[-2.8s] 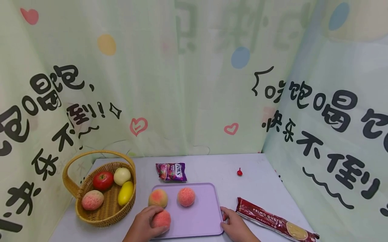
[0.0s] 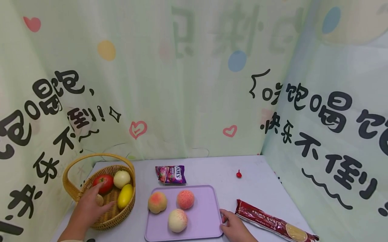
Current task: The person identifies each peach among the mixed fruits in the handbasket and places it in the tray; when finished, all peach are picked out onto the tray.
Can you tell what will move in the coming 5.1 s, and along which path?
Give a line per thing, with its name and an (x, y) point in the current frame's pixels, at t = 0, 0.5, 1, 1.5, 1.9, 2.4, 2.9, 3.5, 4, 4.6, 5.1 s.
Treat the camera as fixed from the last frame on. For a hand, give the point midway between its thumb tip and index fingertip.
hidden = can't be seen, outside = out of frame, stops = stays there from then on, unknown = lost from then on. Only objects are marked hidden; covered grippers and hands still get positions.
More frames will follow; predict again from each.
speckled pink and cream peach: (96, 200) (96, 200) (95, 202) (95, 202) (95, 201) (97, 199) (98, 200) (98, 197) (101, 195) (108, 192) (123, 191)
left hand: (117, 191) (113, 194) (111, 197) (111, 198) (110, 198) (108, 195) (109, 195) (108, 194) (111, 192) (118, 190) (131, 188)

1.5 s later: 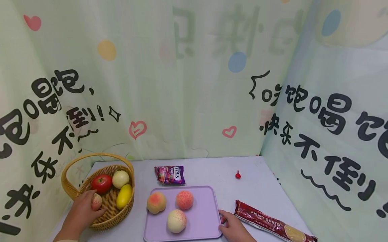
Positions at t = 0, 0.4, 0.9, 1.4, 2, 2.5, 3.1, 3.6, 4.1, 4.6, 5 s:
speckled pink and cream peach: (93, 202) (94, 201) (95, 199) (96, 200) (97, 198) (100, 195) (107, 192) (122, 191) (136, 191) (153, 192) (168, 194)
left hand: (109, 198) (108, 198) (106, 195) (107, 195) (107, 194) (110, 192) (117, 190) (130, 189) (144, 190) (161, 192) (174, 194)

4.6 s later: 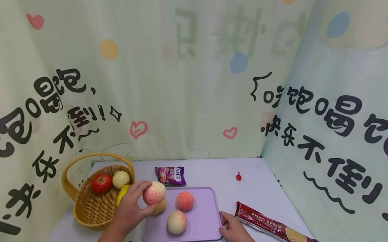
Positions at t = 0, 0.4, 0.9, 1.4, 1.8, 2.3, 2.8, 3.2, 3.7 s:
speckled pink and cream peach: (154, 193) (168, 195) (179, 200) (188, 209) (193, 215) (196, 220) (197, 225) stops
left hand: (161, 193) (174, 195) (184, 200) (195, 208) (199, 213) (202, 218) (207, 222) stops

